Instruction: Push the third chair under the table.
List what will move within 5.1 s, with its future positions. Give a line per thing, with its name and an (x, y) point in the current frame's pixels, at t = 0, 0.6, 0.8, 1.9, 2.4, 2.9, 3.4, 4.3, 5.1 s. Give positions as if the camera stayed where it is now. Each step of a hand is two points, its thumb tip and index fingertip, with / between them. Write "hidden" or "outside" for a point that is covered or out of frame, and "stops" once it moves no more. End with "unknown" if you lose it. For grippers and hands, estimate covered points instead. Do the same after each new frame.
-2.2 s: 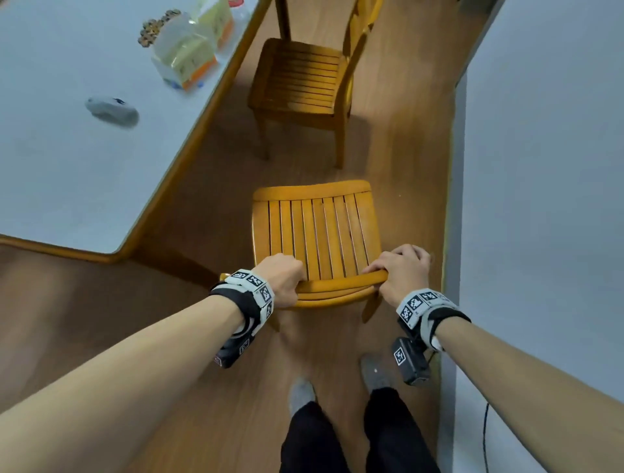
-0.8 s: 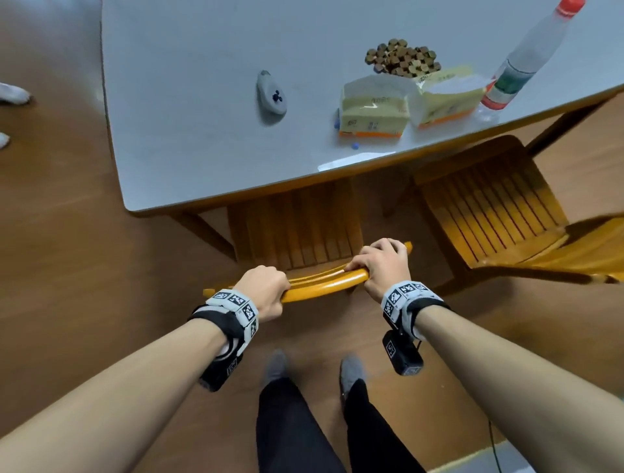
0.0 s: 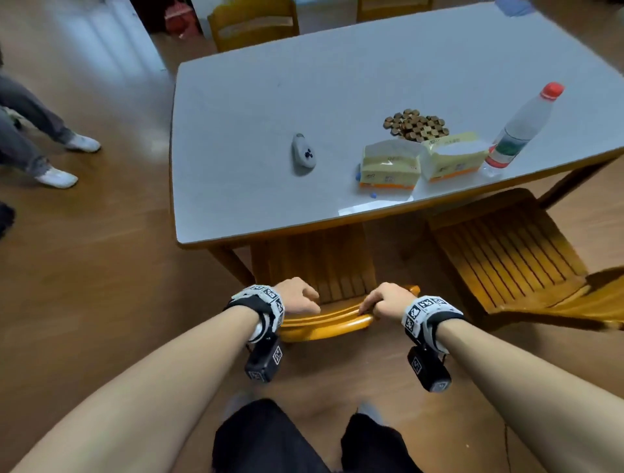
wooden slatted chair: (320, 288) (322, 295) (322, 295) (322, 295) (320, 290) (321, 291) (317, 275) (316, 267) (311, 270)
left hand: (319, 313)/(318, 297) (232, 83)/(251, 90) (181, 23)/(191, 40) (300, 238)/(306, 243) (302, 324)/(301, 306) (296, 342)/(298, 333) (284, 300)/(283, 293) (274, 275)/(271, 271) (270, 276)/(268, 273)
right hand: (377, 313)/(356, 316) (305, 108)/(321, 132) (275, 40)/(308, 79) (343, 248)/(350, 241) (350, 310)/(343, 302) (363, 324)/(347, 310) (349, 287)/(334, 275) (330, 263)/(317, 251) (332, 259)/(317, 249)

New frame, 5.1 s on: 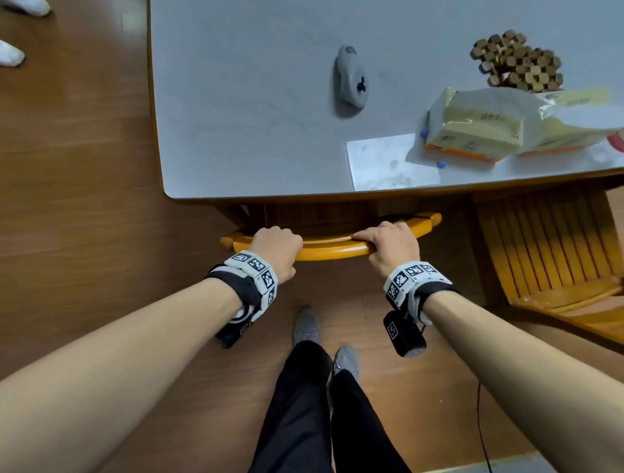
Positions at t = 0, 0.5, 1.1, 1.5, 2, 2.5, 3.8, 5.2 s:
wooden slatted chair: (330, 237) (346, 239) (357, 237) stops
wooden slatted chair: (558, 268) (558, 268) (558, 268) (558, 268) (558, 268) (572, 262) (569, 214) (590, 205)
left hand: (291, 261)/(289, 255) (328, 265)/(326, 231) outside outside outside outside outside outside
right hand: (372, 245)/(352, 228) (391, 257)/(379, 235) outside unknown

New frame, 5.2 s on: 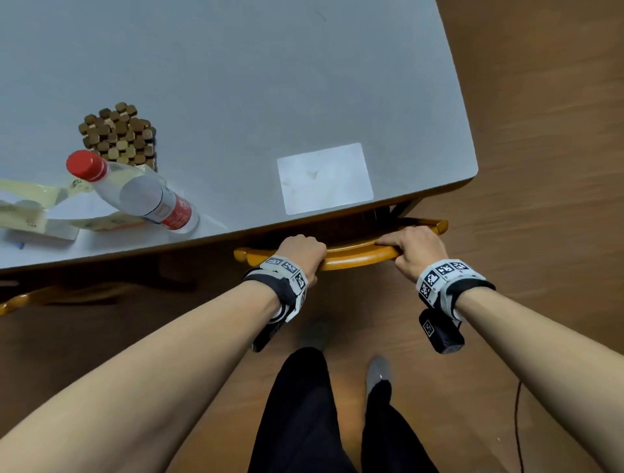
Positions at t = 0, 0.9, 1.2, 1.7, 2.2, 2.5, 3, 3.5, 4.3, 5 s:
left hand: (312, 272)/(315, 264) (324, 288)/(323, 263) (400, 220)/(366, 197) outside/(622, 29) outside outside outside outside outside outside
right hand: (397, 254)/(375, 239) (404, 261)/(386, 227) (476, 188)/(461, 185) outside outside outside outside outside outside outside

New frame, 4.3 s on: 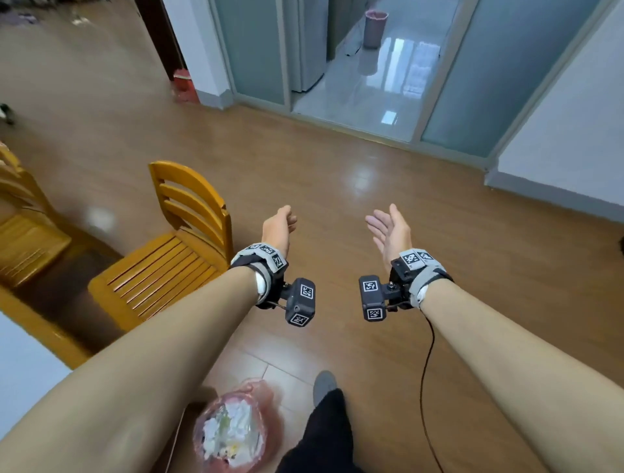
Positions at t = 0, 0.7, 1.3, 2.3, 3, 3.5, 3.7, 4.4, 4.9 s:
wooden slatted chair: (174, 254) (174, 254) (174, 254) (174, 235) (175, 245) (164, 251) (150, 259) (112, 309) (113, 336)
left hand: (289, 208)/(297, 211) (249, 126)/(252, 133) (182, 150)/(190, 159) (183, 170)/(186, 185) (211, 185)/(202, 191) (195, 197)/(196, 202) (173, 205)/(175, 209) (112, 250)/(114, 253) (101, 295)/(98, 296)
right hand: (390, 206)/(370, 212) (313, 101)/(303, 114) (212, 123)/(213, 131) (166, 155)/(165, 166) (185, 176)/(181, 186) (163, 176)/(163, 190) (141, 185)/(141, 199) (69, 241)/(73, 253) (63, 279)/(63, 294)

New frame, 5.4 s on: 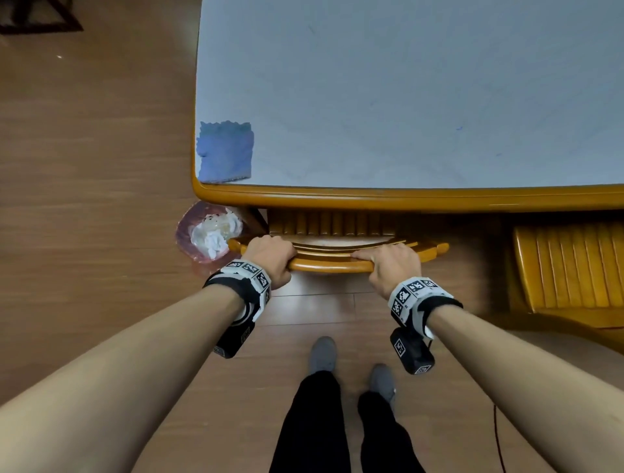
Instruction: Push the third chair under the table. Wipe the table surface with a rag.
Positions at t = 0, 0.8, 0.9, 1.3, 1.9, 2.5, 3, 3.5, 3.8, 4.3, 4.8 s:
wooden slatted chair: (331, 246) (332, 238) (336, 236) (308, 232) stops
wooden slatted chair: (573, 283) (573, 283) (573, 283) (573, 283) (573, 283) (602, 276) (604, 280) (618, 248) (623, 236) outside outside
left hand: (286, 267)/(290, 263) (320, 283)/(325, 255) (344, 282)/(345, 247) (516, 322)/(496, 277) outside outside outside outside outside outside outside
right hand: (372, 264)/(353, 250) (408, 274)/(402, 246) (441, 276)/(436, 246) outside/(609, 300) outside outside outside outside outside outside outside

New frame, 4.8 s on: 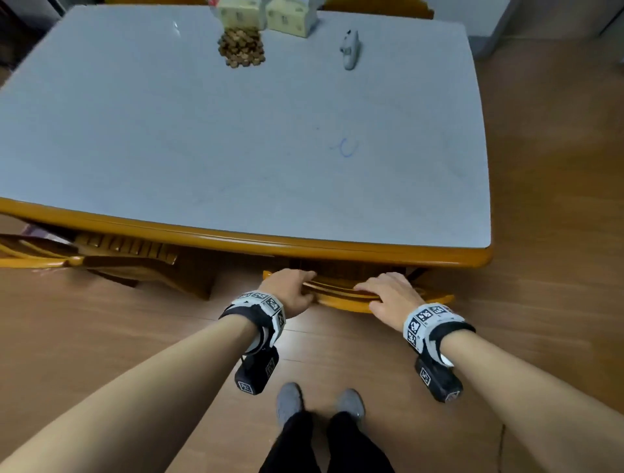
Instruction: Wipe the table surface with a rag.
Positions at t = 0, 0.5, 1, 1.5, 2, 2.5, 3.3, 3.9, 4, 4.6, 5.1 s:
wooden slatted chair: (341, 291) (318, 265) stops
blue rag: outside outside outside outside outside (57, 189) (288, 221) (374, 201) (385, 191) (330, 139) (272, 165)
left hand: (311, 293)/(314, 270) (169, 159)/(168, 145) (110, 99)/(115, 92) outside outside outside/(9, 158) (174, 179)/(188, 164) (274, 140)/(283, 140) (281, 136)/(289, 138) (235, 113)/(243, 111) (175, 137)/(184, 130)
right hand: (374, 301)/(352, 286) (257, 172)/(255, 161) (209, 103)/(217, 95) (68, 133)/(77, 125) outside (26, 200)/(44, 190) (269, 228)/(292, 210) (355, 195)/(382, 192) (366, 185)/(393, 180) (312, 138)/(331, 125) (260, 168)/(269, 151)

